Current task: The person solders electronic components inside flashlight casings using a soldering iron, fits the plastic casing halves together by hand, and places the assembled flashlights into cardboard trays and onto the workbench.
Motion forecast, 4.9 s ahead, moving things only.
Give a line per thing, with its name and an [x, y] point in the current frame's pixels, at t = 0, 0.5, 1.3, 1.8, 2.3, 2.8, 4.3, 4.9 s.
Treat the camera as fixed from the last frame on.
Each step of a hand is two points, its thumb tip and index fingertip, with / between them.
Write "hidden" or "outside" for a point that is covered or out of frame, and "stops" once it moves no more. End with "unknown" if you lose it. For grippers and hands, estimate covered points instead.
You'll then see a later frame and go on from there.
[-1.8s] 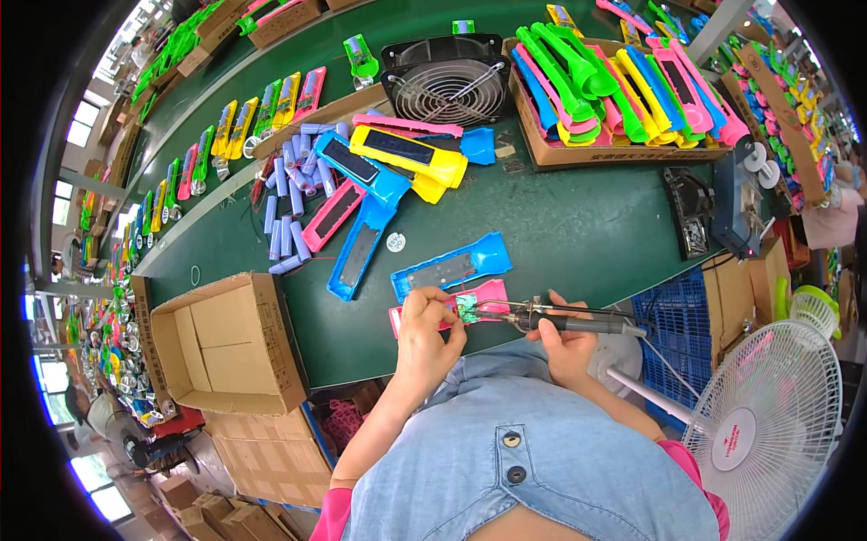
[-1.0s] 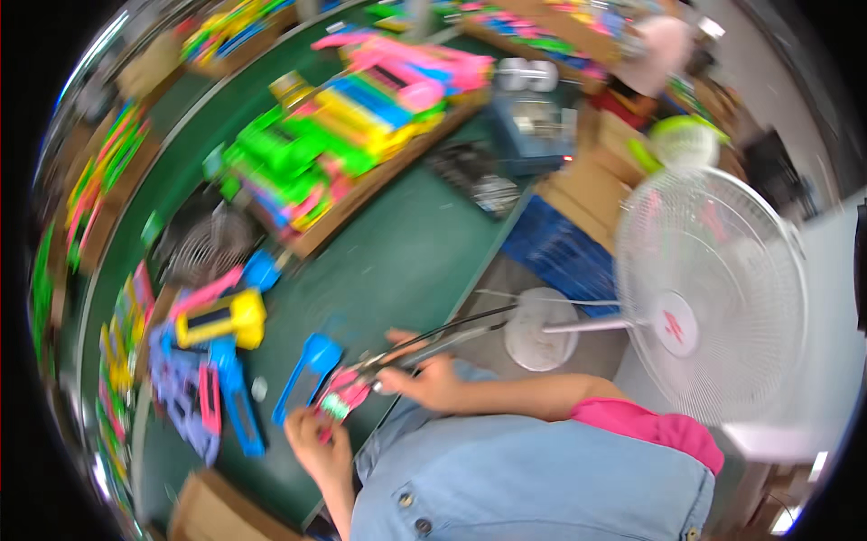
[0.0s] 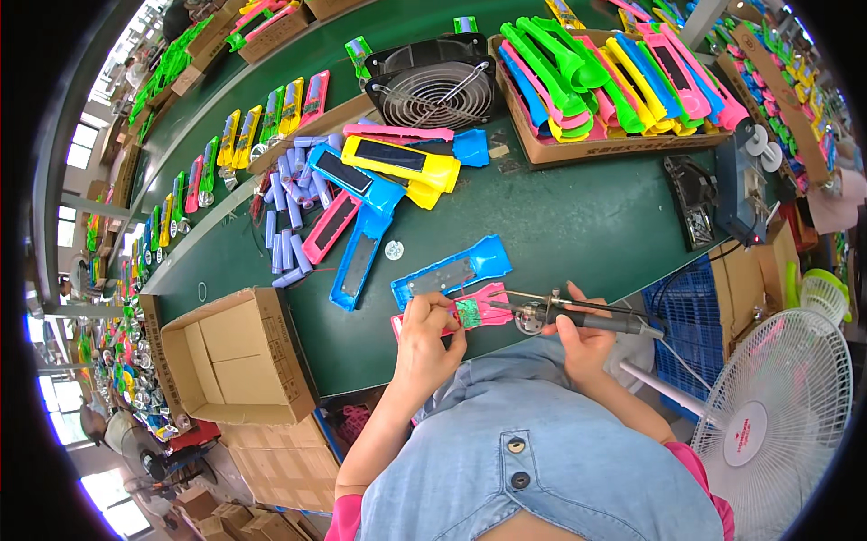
soldering iron: [572, 318] [568, 320] [551, 327] [551, 324] [571, 321] [574, 322] [559, 329] [552, 329]
left hand: [457, 331]/[451, 330] [408, 360]/[422, 346] [461, 332]/[464, 329] [459, 331]/[462, 328] [460, 330]/[461, 327] [442, 353]/[428, 352] [461, 340]/[467, 327] unknown
right hand: [561, 318]/[568, 303] [557, 325]/[564, 306] [539, 333]/[551, 313] [539, 331]/[550, 310] [556, 322]/[565, 306] [560, 322]/[571, 308] [548, 336]/[559, 317] [540, 334]/[550, 317]

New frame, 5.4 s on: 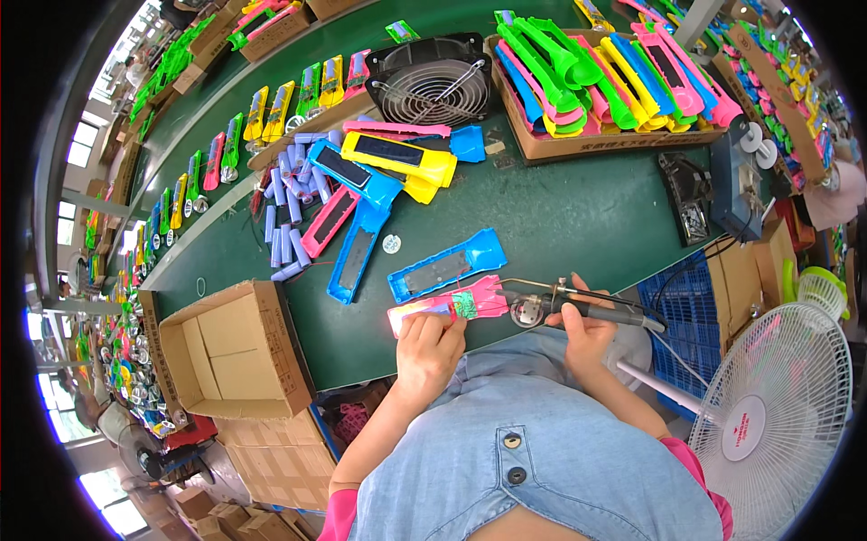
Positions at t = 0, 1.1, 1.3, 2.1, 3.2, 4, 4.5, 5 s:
soldering iron: [583, 308] [652, 256] [641, 264] [634, 263] [671, 98] [535, 276] [530, 271] [527, 275]
pink flashlight casing with circuit board: [451, 306] [419, 165] [370, 25] [362, 27] [401, 20] stops
blue casing half: [447, 268] [396, 142] [356, 24] stops
pink flashlight casing with circuit board: [358, 72] [358, 72] [358, 72] [358, 72] [450, 309] [449, 325] stops
green casing half: hidden hidden hidden hidden [613, 82] [484, 281] [485, 289] [486, 291]
green casing half: hidden hidden hidden hidden [635, 117] [614, 180] stops
left hand: [457, 335]/[464, 322] [357, 195]/[316, 173] [348, 39]/[317, 43] [378, 65]/[358, 40] [409, 314]/[404, 302] [421, 285]/[423, 282] [444, 295]/[443, 297] [443, 295]/[444, 298]
right hand: [562, 309]/[570, 292] [645, 257]/[656, 247] [632, 258]/[639, 253] [623, 255]/[633, 249] [655, 95]/[655, 71] [530, 287]/[535, 271] [528, 269]/[528, 264] [519, 274]/[520, 269]

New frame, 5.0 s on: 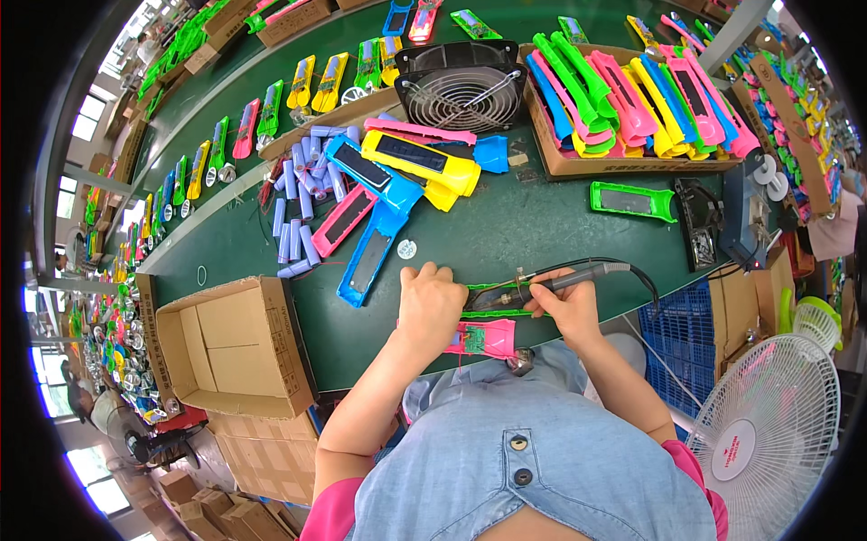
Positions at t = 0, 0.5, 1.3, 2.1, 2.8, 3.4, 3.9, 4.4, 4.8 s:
soldering iron: [539, 288] [607, 288] [591, 287] [573, 286] [593, 298] [513, 318] [542, 298] [577, 333] [566, 333]
pink flashlight casing with circuit board: [465, 338] [465, 338] [465, 338] [465, 338] [465, 338] [465, 338] [468, 314] stops
green casing half: [496, 300] [523, 290] [502, 292] [469, 298] [469, 298] [468, 291] [473, 273] stops
left hand: [453, 302]/[454, 305] [467, 295]/[464, 293] [501, 330]/[503, 313] [475, 302]/[476, 301] [475, 299]/[475, 301] [473, 304]/[476, 296] [482, 332]/[483, 328] [478, 323]/[473, 323] [473, 321]/[469, 322]
right hand: [531, 287]/[532, 282] [590, 292]/[599, 277] [556, 305]/[569, 272] [564, 291]/[569, 280] [568, 305]/[573, 291] [493, 353]/[504, 297] [514, 336]/[521, 293] [570, 335]/[581, 320] [556, 337]/[566, 324]

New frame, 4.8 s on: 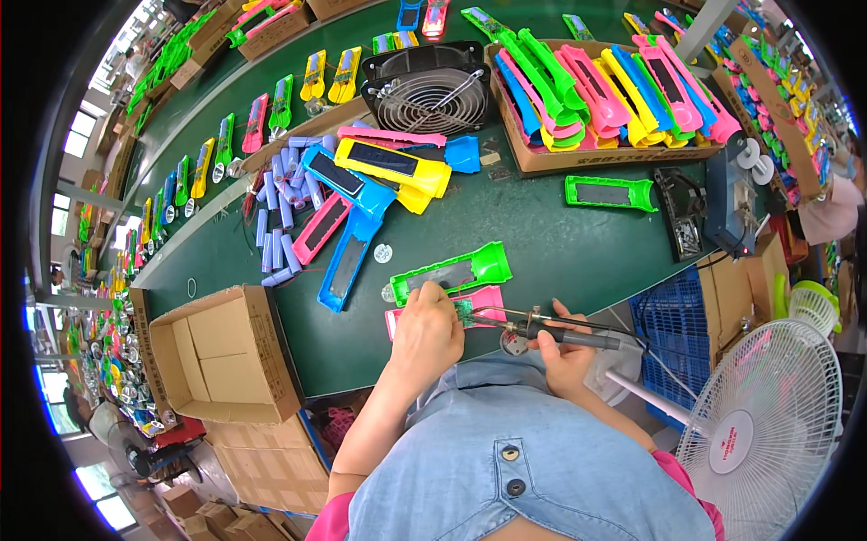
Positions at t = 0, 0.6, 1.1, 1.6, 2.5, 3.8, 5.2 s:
soldering iron: [549, 331] [551, 330] [556, 331] [549, 333] [545, 338] [656, 232] [627, 263]
pink flashlight casing with circuit board: [451, 312] [451, 312] [449, 312] [445, 314] [446, 311] [454, 316] [417, 1]
green casing half: [451, 275] [451, 275] [451, 275] [451, 275] [451, 275] [440, 299] [393, 7]
green flashlight casing with battery: [383, 43] [383, 43] [383, 43] [383, 43] [383, 43] [383, 43] [413, 50]
left hand: [454, 323]/[449, 324] [453, 322]/[449, 323] [454, 322]/[449, 321] [377, 353]/[377, 337] [459, 332]/[458, 332] [428, 346]/[409, 336] [425, 46]/[411, 42]
right hand: [539, 336]/[548, 321] [536, 330]/[544, 318] [543, 336]/[553, 319] [540, 338]/[549, 317] [533, 341]/[545, 326] [629, 239]/[657, 214] [601, 286]/[629, 258]

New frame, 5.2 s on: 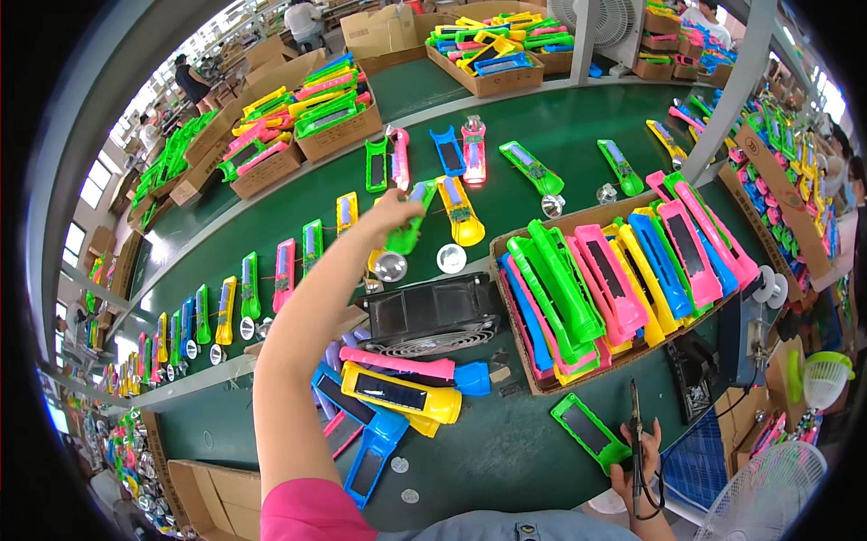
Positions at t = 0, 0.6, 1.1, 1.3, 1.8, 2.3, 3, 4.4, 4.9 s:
soldering iron: [635, 440] [639, 443] [642, 438] [637, 445] [588, 464] [575, 476] [585, 468] [550, 493] [536, 481]
green casing half: [589, 433] [589, 433] [589, 433] [582, 463] [535, 470] [544, 454] [533, 472] [484, 520] [484, 508]
green flashlight casing with battery: [410, 218] [351, 210] [244, 508] [265, 494] [269, 486] stops
yellow flashlight casing with battery: [347, 214] [356, 244] [254, 516] [275, 505] [274, 517] stops
pink flashlight casing with circuit board: [284, 275] [284, 275] [284, 275] [284, 275] [284, 275] [308, 265] [432, 534] [456, 538] [456, 538]
left hand: [424, 214]/[408, 200] [367, 226]/[332, 199] [259, 529]/[235, 487] [284, 508]/[248, 481] [244, 456]/[225, 445] [318, 244]/[292, 218] [399, 514]/[391, 511] [440, 496]/[442, 494] [446, 495]/[445, 494]
right hand: [609, 464]/[637, 436] [614, 457]/[640, 429] [618, 450]/[643, 424] [610, 456]/[635, 430] [569, 473]/[578, 456] [560, 486]/[570, 472] [569, 467]/[571, 456] [525, 500]/[528, 485] [516, 486]/[517, 478]

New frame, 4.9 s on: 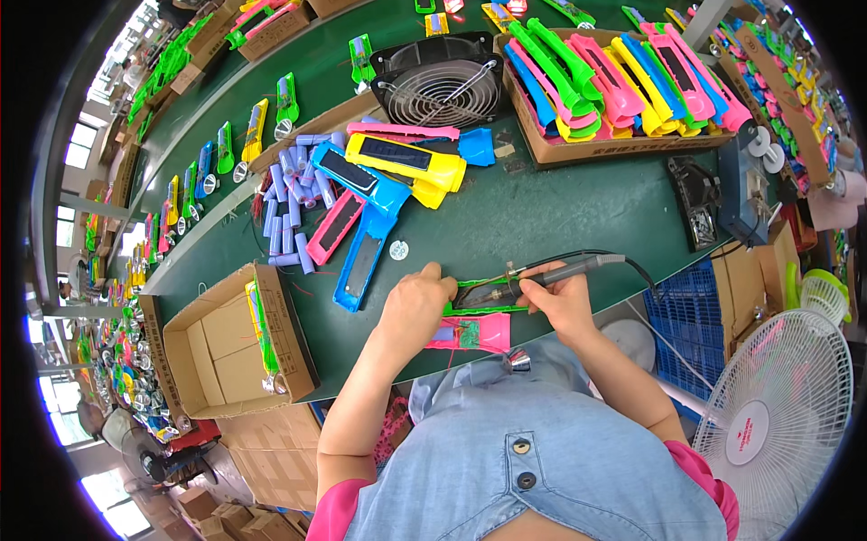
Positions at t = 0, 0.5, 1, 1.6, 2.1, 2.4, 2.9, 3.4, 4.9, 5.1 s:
soldering iron: [545, 279] [558, 277] [571, 289] [572, 290] [542, 299] [574, 276] [558, 279] [532, 315] [582, 325] [575, 323]
green casing half: [490, 296] [493, 297] [498, 295] [498, 295] [460, 297] [461, 293] [462, 293] [460, 292] [469, 257] [469, 257]
pink flashlight casing with circuit board: [458, 333] [458, 333] [458, 333] [458, 333] [458, 333] [458, 333] [458, 333] [458, 333] [474, 301] [472, 301]
left hand: [447, 297]/[446, 297] [446, 298]/[446, 299] [446, 299]/[445, 299] [462, 342]/[469, 331] [470, 303]/[473, 301] [464, 298]/[468, 298] [466, 298]/[469, 296] [467, 298]/[467, 298] [475, 311]/[471, 310] [472, 311]/[470, 311]
right hand: [523, 283]/[523, 276] [538, 282]/[537, 275] [547, 314]/[553, 281] [548, 314]/[553, 278] [525, 315]/[530, 286] [558, 285]/[561, 270] [545, 285]/[547, 275] [507, 344]/[522, 299] [570, 324]/[577, 303] [560, 325]/[569, 306]

